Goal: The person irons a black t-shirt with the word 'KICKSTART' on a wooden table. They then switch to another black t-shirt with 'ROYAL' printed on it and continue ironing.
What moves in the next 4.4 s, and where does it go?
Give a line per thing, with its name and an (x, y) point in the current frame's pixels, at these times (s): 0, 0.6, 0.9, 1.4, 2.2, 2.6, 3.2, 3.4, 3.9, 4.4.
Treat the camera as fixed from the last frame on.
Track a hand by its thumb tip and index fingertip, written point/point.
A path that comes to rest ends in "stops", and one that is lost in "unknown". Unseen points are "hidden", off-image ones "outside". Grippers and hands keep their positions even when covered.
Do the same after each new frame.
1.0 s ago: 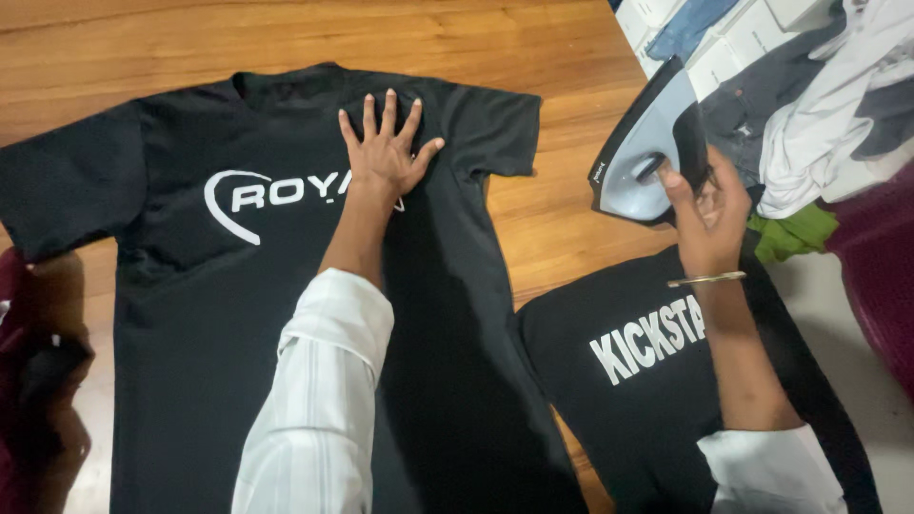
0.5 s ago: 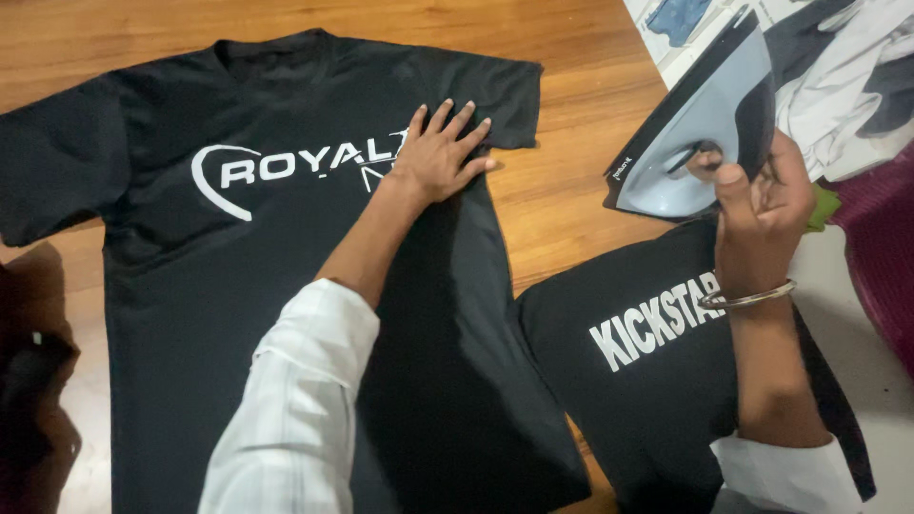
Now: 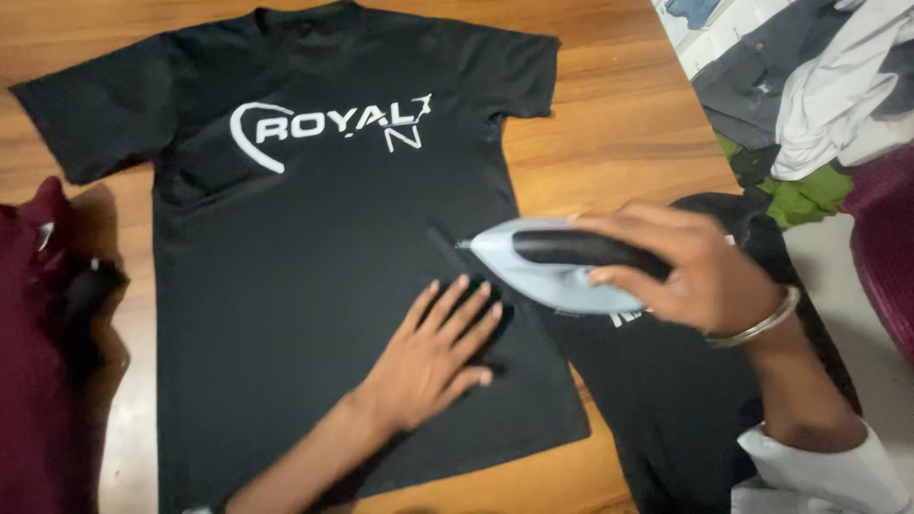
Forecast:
light blue and black clothes iron: (564, 263) (474, 312) (460, 367) (433, 367) (329, 422) (329, 337) (296, 360) (388, 319) (465, 505) (461, 385)
left hand: (492, 378)/(496, 307) outside/(465, 450) (420, 512)/(412, 448) (340, 475)/(305, 413) (277, 486)/(222, 445) outside/(174, 491) outside outside/(148, 512) outside/(146, 506) outside/(277, 457)
right hand: (594, 285)/(579, 225) (460, 300)/(462, 257) (454, 373)/(439, 329) (428, 368)/(418, 322) (328, 436)/(307, 387) (289, 334)/(288, 292) (268, 359)/(258, 313) (367, 315)/(355, 272) outside/(440, 483) (449, 399)/(446, 338)

